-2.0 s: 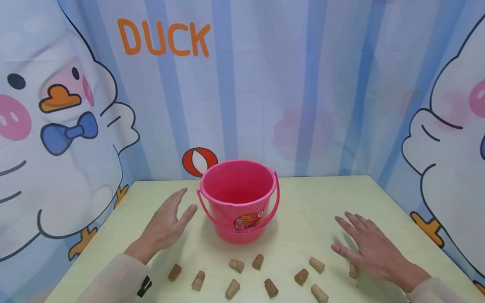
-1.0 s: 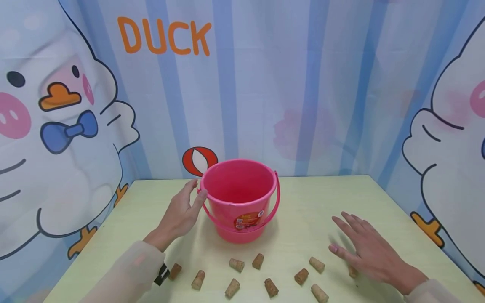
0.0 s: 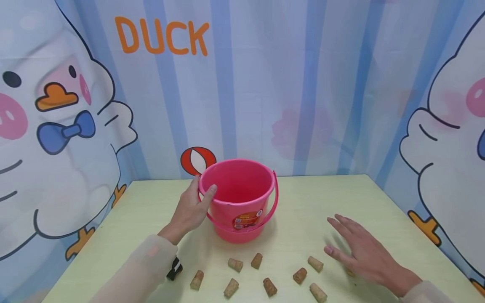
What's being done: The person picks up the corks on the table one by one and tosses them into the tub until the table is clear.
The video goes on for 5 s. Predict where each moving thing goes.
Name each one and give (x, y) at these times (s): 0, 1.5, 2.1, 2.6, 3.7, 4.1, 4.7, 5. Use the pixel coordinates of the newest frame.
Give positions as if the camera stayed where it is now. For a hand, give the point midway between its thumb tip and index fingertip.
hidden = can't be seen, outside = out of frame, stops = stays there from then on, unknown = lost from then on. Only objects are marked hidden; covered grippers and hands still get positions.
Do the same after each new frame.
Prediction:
pink plastic bucket: (238, 201) (249, 204) stops
right hand: (319, 226) (313, 229) (311, 233) (310, 238) (308, 253) (308, 256) stops

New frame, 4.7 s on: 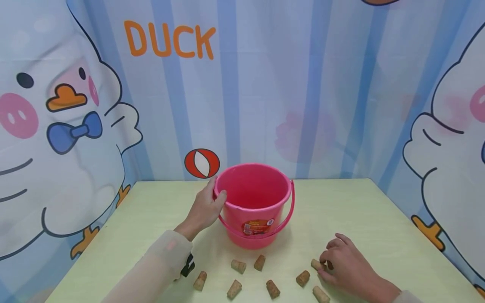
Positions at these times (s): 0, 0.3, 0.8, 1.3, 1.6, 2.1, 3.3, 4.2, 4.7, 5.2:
light tan cork: (318, 265) (317, 266) (316, 265) (317, 260) (317, 254) (317, 244) (313, 224) (307, 207) (302, 201) (295, 198)
right hand: (314, 261) (314, 261) (312, 259) (313, 254) (313, 248) (312, 240) (309, 222) (302, 207) (298, 202) (290, 198)

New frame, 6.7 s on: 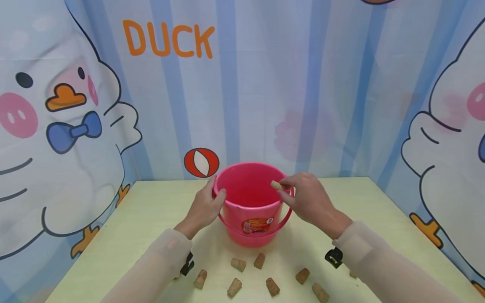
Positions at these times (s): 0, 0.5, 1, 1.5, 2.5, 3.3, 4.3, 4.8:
right hand: (272, 187) (268, 188) (271, 187) (276, 185) (283, 184) (294, 196) (305, 210) (309, 215)

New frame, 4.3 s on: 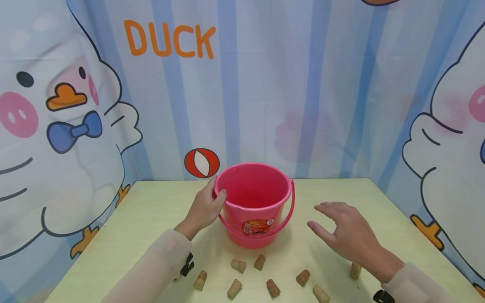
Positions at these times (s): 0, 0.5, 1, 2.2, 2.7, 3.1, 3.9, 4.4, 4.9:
right hand: (306, 211) (310, 217) (315, 220) (328, 234) (334, 241) (338, 247) (341, 258) stops

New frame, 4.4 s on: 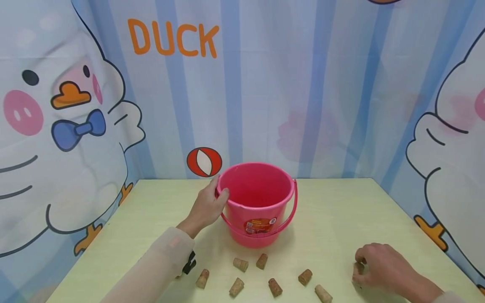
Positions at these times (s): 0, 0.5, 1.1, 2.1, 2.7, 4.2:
light tan cork: (358, 269) (358, 269) (356, 267) (346, 250) (339, 238) (323, 216)
right hand: (347, 260) (346, 261) (344, 260) (336, 246) (327, 234) (313, 212)

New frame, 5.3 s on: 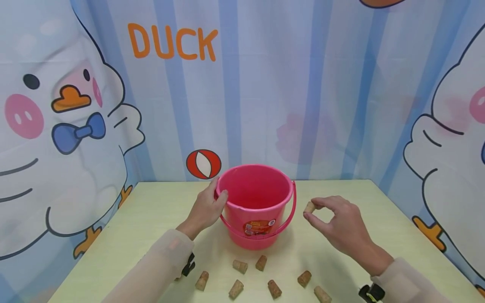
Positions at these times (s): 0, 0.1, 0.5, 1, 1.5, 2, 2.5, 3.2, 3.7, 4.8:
light tan cork: (310, 208) (309, 207) (305, 202) (300, 196) (295, 192) (290, 189) (285, 187) (281, 188) hidden hidden
right hand: (302, 204) (301, 204) (298, 200) (293, 194) (288, 190) (284, 188) (279, 186) (276, 189) (274, 188) (282, 187)

